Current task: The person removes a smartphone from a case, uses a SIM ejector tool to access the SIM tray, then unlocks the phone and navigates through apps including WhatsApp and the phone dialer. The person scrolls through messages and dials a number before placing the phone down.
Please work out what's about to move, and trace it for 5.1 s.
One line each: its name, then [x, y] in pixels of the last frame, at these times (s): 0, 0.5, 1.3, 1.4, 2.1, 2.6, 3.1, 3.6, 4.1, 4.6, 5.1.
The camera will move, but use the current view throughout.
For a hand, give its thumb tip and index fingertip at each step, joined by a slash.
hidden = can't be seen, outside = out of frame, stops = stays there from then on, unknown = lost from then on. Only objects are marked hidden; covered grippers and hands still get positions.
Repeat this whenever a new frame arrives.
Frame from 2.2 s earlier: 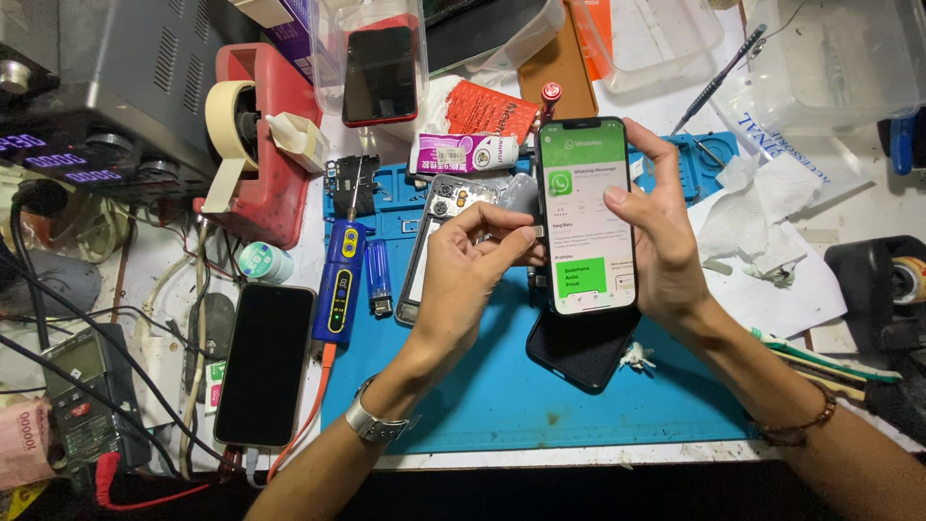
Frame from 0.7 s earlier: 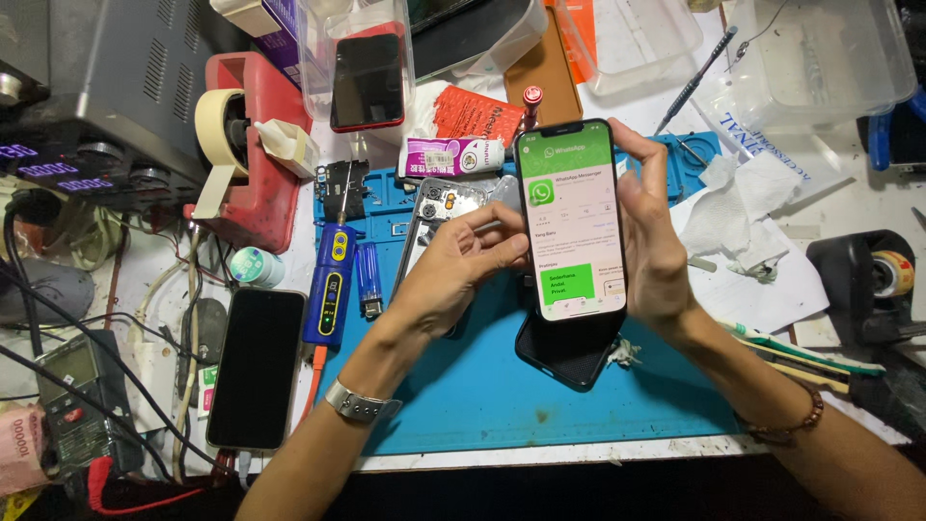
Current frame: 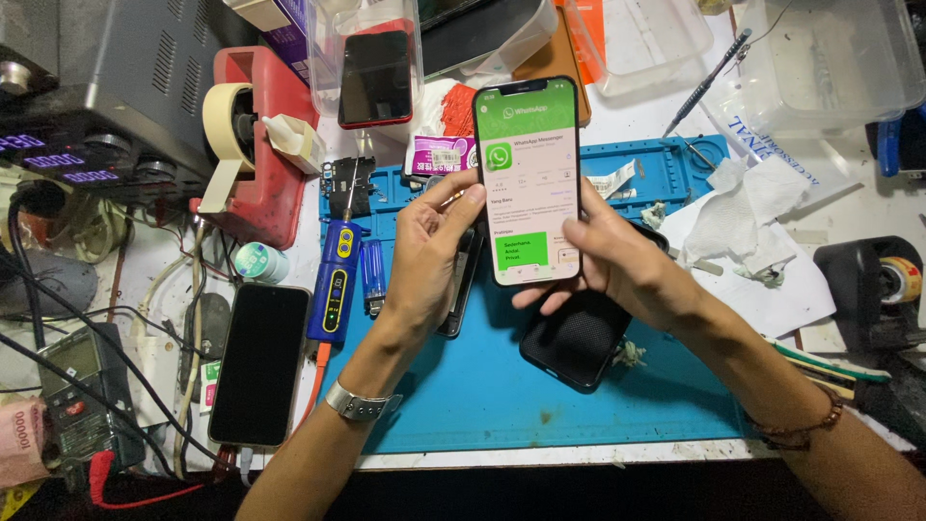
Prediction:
right hand: [571, 238]/[537, 177] [542, 294]/[540, 179] [539, 281]/[536, 184] [539, 277]/[534, 185] [551, 239]/[535, 175] [537, 269]/[536, 178] [547, 242]/[533, 177] [539, 264]/[533, 189] [537, 261]/[530, 190] [535, 278]/[536, 183] [549, 244]/[537, 173]

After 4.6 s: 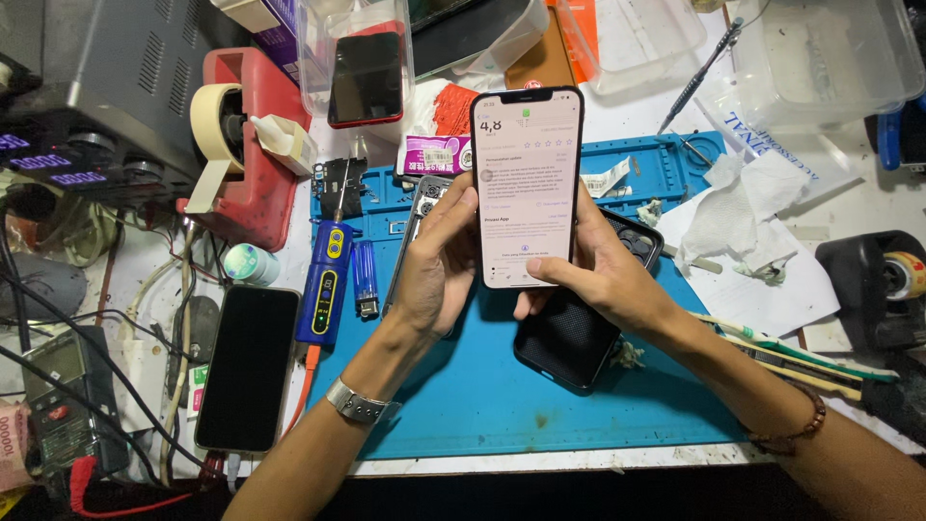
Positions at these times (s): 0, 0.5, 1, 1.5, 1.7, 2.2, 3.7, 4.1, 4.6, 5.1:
left hand: [468, 202]/[496, 177] [468, 202]/[495, 176] [471, 199]/[498, 169] [467, 199]/[494, 174] [470, 200]/[497, 175] [470, 198]/[498, 175] [494, 271]/[495, 162] [502, 268]/[498, 159] [503, 265]/[498, 162] [508, 260]/[502, 159]
right hand: [527, 275]/[527, 178] [540, 239]/[528, 168] [537, 253]/[536, 160] [537, 287]/[536, 159] [544, 246]/[535, 158] [543, 285]/[533, 166] [556, 246]/[537, 159] [551, 232]/[532, 169] [552, 234]/[537, 164] [549, 230]/[533, 174]

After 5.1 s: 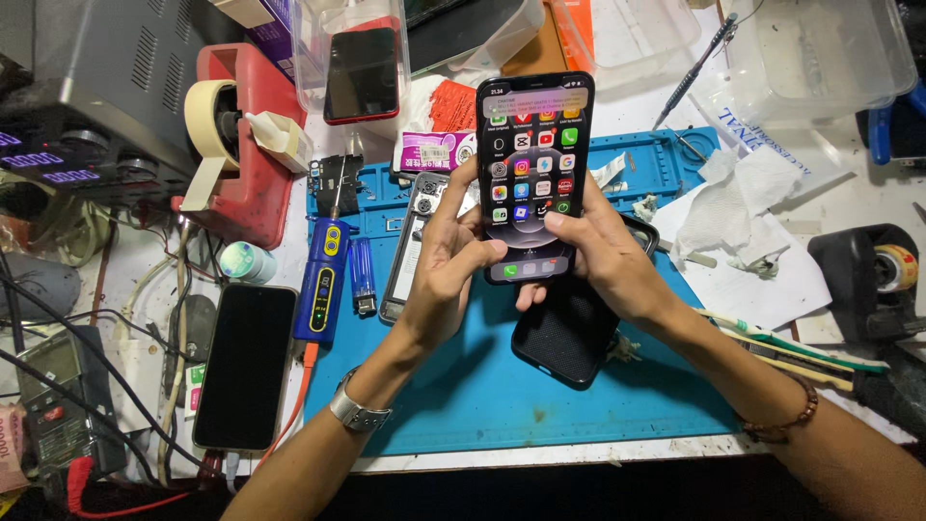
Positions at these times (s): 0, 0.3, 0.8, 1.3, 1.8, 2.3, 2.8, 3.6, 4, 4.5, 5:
black smartphone with lit notched screen: [532, 179] [533, 180] [525, 182] [517, 190] [479, 224] [483, 225] [538, 170] [538, 187] [533, 188] [523, 191] [520, 195]
left hand: [504, 256]/[496, 155] [502, 248]/[497, 155] [487, 228]/[490, 158] [452, 213]/[483, 177] [433, 182]/[466, 151] [385, 195]/[448, 151] [452, 185]/[467, 158] [473, 272]/[496, 157] [481, 244]/[491, 156] [478, 231]/[492, 162] [470, 228]/[491, 174]
right hand: [544, 226]/[527, 170] [522, 259]/[527, 174] [546, 244]/[526, 166] [545, 264]/[521, 176] [525, 283]/[487, 207] [525, 286]/[488, 218] [565, 258]/[547, 142] [529, 259]/[542, 164] [518, 268]/[534, 179] [516, 270]/[524, 176] [546, 273]/[532, 168]

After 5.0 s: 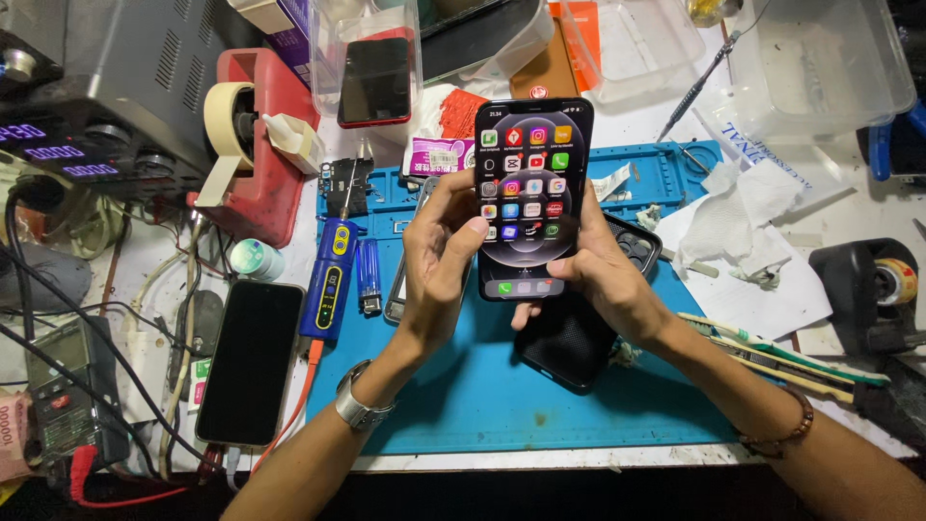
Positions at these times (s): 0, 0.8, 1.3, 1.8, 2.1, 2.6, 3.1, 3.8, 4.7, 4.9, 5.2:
black smartphone with lit notched screen: [530, 200] [510, 216] [492, 234] [494, 237] [547, 176] [562, 174] [565, 199] [582, 204] [563, 201] stops
left hand: [480, 230]/[502, 179] [494, 228]/[479, 171] [491, 206]/[461, 170] [428, 190]/[470, 177] [456, 182]/[522, 174] [504, 214]/[535, 167] [534, 265]/[531, 171] [552, 285]/[545, 187] [541, 269]/[530, 179] [545, 266]/[532, 180] [548, 265]/[530, 188]
right hand: [553, 277]/[541, 174] [531, 288]/[513, 208] [517, 309]/[494, 233] [527, 309]/[498, 223] [571, 260]/[554, 141] [561, 284]/[581, 148] [567, 303]/[580, 166] [581, 244]/[571, 182] [567, 294]/[572, 176] [565, 295]/[569, 178] [565, 301]/[563, 182]

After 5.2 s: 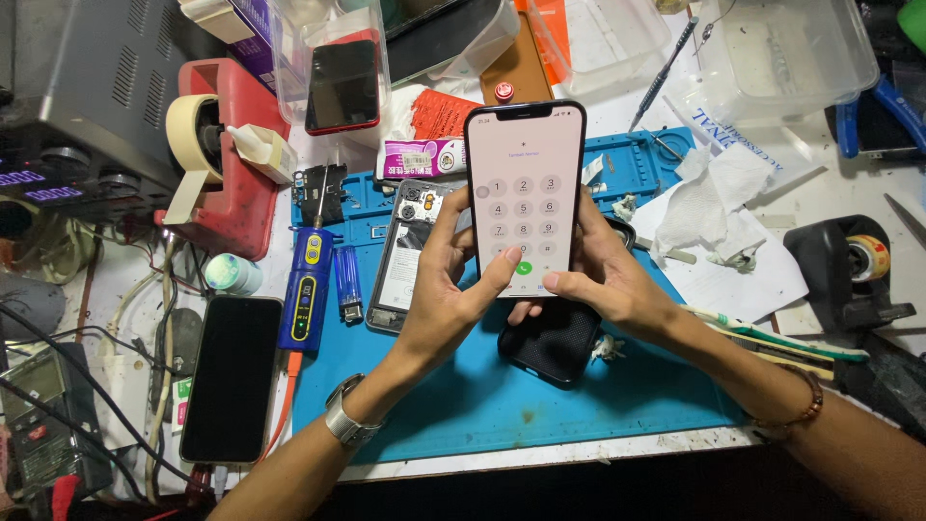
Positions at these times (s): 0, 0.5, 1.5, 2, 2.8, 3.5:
black smartphone with lit notched screen: [525, 200] [521, 202] [534, 199] [568, 168] [505, 213] [434, 175]
left hand: [519, 261]/[498, 185] [529, 263]/[498, 197] [455, 219]/[480, 208] [432, 201]/[446, 231] [458, 204]/[484, 185] [395, 183]/[399, 188]
right hand: [538, 297]/[530, 177] [534, 295]/[528, 176] [537, 298]/[543, 171] [557, 264]/[569, 150] [540, 305]/[519, 199] [599, 243]/[575, 219]

